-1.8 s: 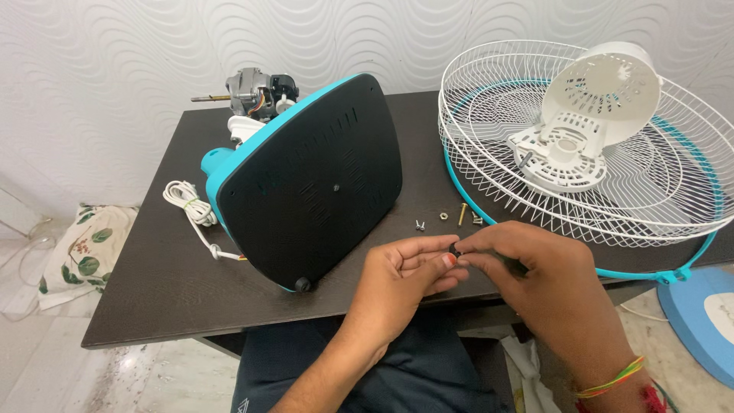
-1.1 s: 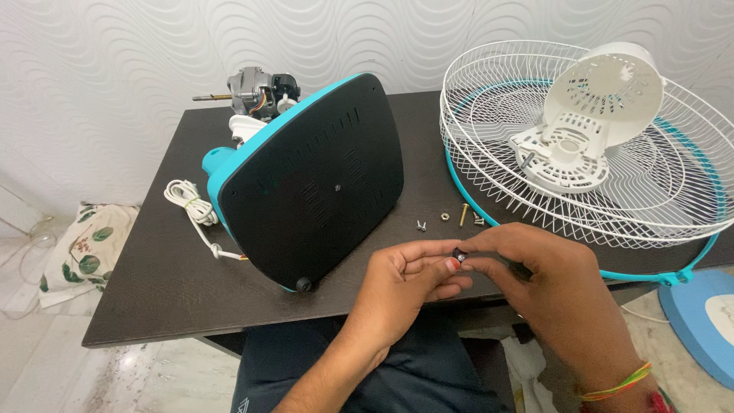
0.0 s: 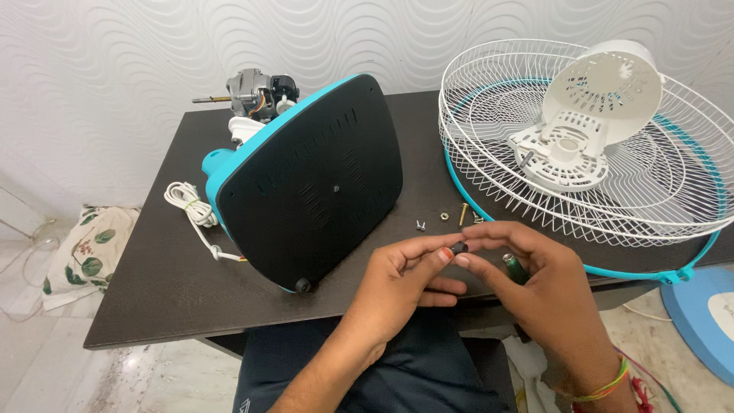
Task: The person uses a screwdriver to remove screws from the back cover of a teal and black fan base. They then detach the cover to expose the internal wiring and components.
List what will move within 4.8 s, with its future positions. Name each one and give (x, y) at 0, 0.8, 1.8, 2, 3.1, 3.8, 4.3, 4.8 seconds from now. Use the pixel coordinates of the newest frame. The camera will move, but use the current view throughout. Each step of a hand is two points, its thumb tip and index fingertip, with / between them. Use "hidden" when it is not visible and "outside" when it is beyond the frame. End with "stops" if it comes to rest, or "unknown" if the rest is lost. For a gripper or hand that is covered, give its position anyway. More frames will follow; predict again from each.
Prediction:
teal and black fan base: (321, 185) (321, 185) (321, 185) (321, 185) (321, 193) (317, 169) (295, 131) (298, 133)
green screwdriver: (515, 270) (509, 268) (493, 252) (507, 253) (360, 318) (353, 313) (374, 319) (375, 309)
black rubber foot with screw: (303, 286) (303, 286) (303, 286) (303, 286) (303, 286) (295, 274) (291, 267) (290, 276)
left hand: (448, 250)/(461, 241) (447, 241)/(447, 236) (445, 237)/(448, 227) (428, 255)/(429, 234) (288, 245)/(248, 197) (251, 204)/(247, 177) (206, 180)/(225, 159) (198, 177)/(224, 158)
right hand: (464, 264)/(464, 233) (463, 261)/(463, 237) (460, 250)/(468, 237) (469, 250)/(482, 235) (366, 333)/(375, 315) (357, 332)/(371, 310) (378, 337)/(397, 309) (396, 332)/(396, 278)

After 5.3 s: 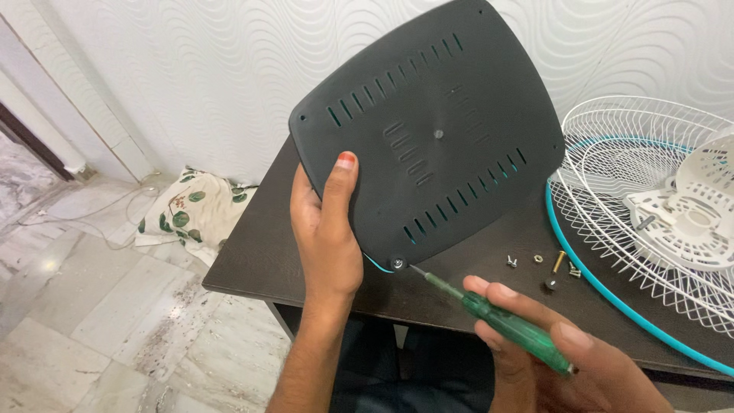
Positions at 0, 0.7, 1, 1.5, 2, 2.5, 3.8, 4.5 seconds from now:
teal and black fan base: (428, 134) (430, 136) (432, 139) (437, 143) (446, 146) (441, 146) stops
green screwdriver: (486, 311) (463, 299) (450, 302) (484, 307) (483, 305) (477, 314) (463, 328) (468, 328)
black rubber foot with screw: (398, 263) (402, 265) (406, 268) (410, 273) stops
left hand: (343, 160)/(358, 148) (344, 164)/(355, 150) (350, 169)/(357, 154) (356, 172)/(365, 159) (365, 176)/(374, 168) (362, 178)/(368, 164) (356, 177)/(363, 162) (356, 178)/(363, 161)
right hand: (553, 310)/(496, 270) (483, 323)/(517, 275) (455, 341)/(497, 304) (572, 316)/(514, 300) (505, 327)/(548, 298) (488, 358)/(544, 335) (489, 373)/(551, 324) (547, 378)/(528, 338)

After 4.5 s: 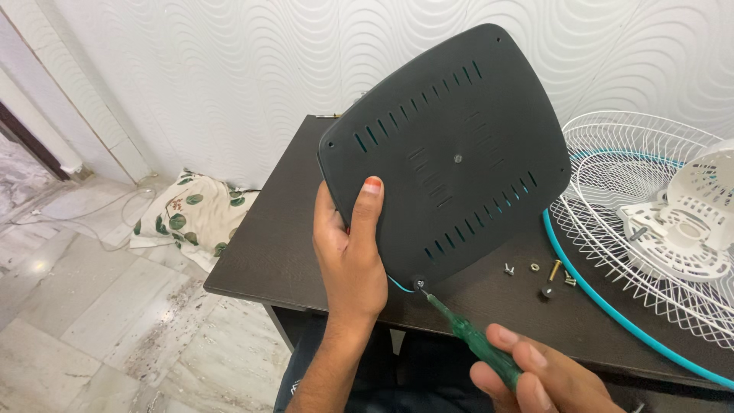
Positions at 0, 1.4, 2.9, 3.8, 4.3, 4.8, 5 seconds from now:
green screwdriver: (468, 334) (460, 337) (443, 346) (434, 346) (434, 347) (440, 347) (449, 344)
right hand: (545, 384)/(527, 345) (488, 370)/(506, 327) (484, 380)/(477, 387) (489, 400)/(478, 371) (481, 404)/(466, 379) (493, 398)/(469, 378) (499, 375)/(485, 367)

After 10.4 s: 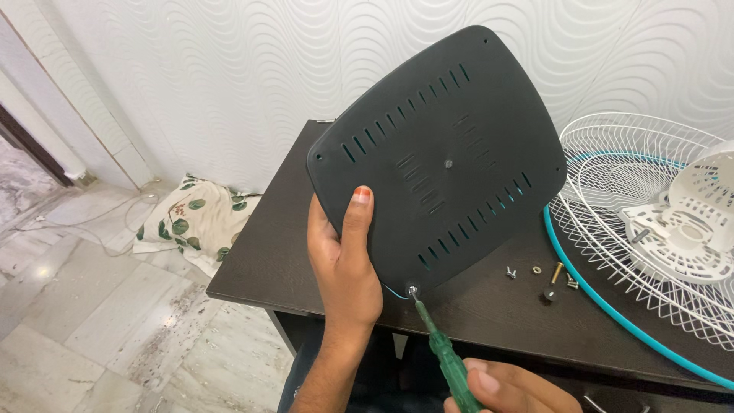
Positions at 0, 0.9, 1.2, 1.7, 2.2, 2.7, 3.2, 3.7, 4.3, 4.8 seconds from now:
teal and black fan base: (437, 163) (431, 144) (419, 129) (415, 123) (418, 125) (422, 127) stops
green screwdriver: (443, 349) (481, 334) (515, 290) (563, 268) (521, 321) (494, 308) (487, 309) (478, 316) (486, 318) (519, 313)
black rubber foot with screw: (412, 289) (418, 275) (416, 259) (415, 253) (418, 256) (421, 262) (419, 264) (419, 266) (427, 267) (453, 267)
left hand: (359, 198)/(367, 179) (350, 178)/(367, 172) (339, 165)/(356, 160) (337, 160)/(352, 156) (340, 161)/(357, 159) (343, 167)/(360, 167) stops
right hand: (472, 395)/(483, 357) (584, 374)/(540, 340) (582, 340)/(579, 276) (630, 304)/(674, 284) (436, 287)/(474, 243) (414, 283)/(436, 255) (415, 273)/(427, 255) (406, 291)/(423, 247) (419, 281)/(430, 253) (456, 288)/(466, 257)

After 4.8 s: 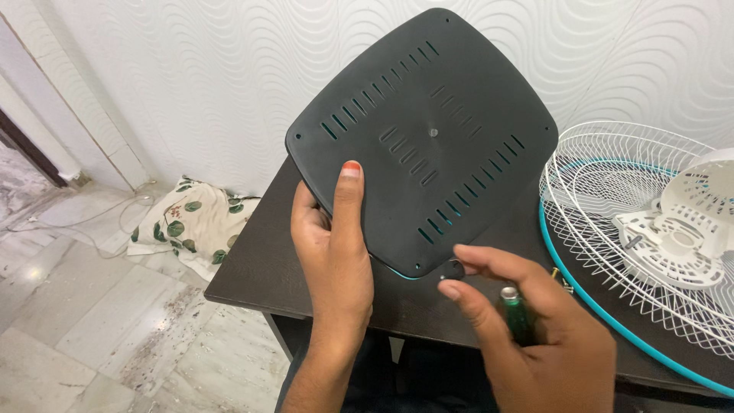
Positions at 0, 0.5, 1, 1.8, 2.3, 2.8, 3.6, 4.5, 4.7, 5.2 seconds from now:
teal and black fan base: (424, 138) (430, 142) (431, 142) (429, 143) (435, 145) (432, 185) (401, 216) (396, 212) stops
green screwdriver: (516, 317) (580, 328) (588, 342) (602, 345) (593, 333) (618, 343) (512, 216) (428, 77) (422, 84) (395, 98)
black rubber foot with screw: (452, 271) (523, 294) (543, 327) (543, 324) (559, 311) (560, 311) hidden hidden hidden hidden
left hand: (347, 172)/(365, 174) (355, 172)/(365, 169) (359, 168)/(366, 160) (361, 169)/(365, 159) (363, 173)/(367, 164) (373, 191)/(373, 181) (340, 223)/(335, 180) (394, 182)/(381, 144) (388, 181)/(381, 148) (384, 184)/(380, 150)
right hand: (454, 291)/(464, 261) (533, 299)/(532, 291) (546, 320)/(553, 332) (564, 323)/(566, 324) (552, 314)/(566, 312) (567, 322)/(592, 323) (522, 201)/(541, 166) (430, 46)/(442, 3) (425, 56)/(431, 22) (387, 79)/(393, 49)

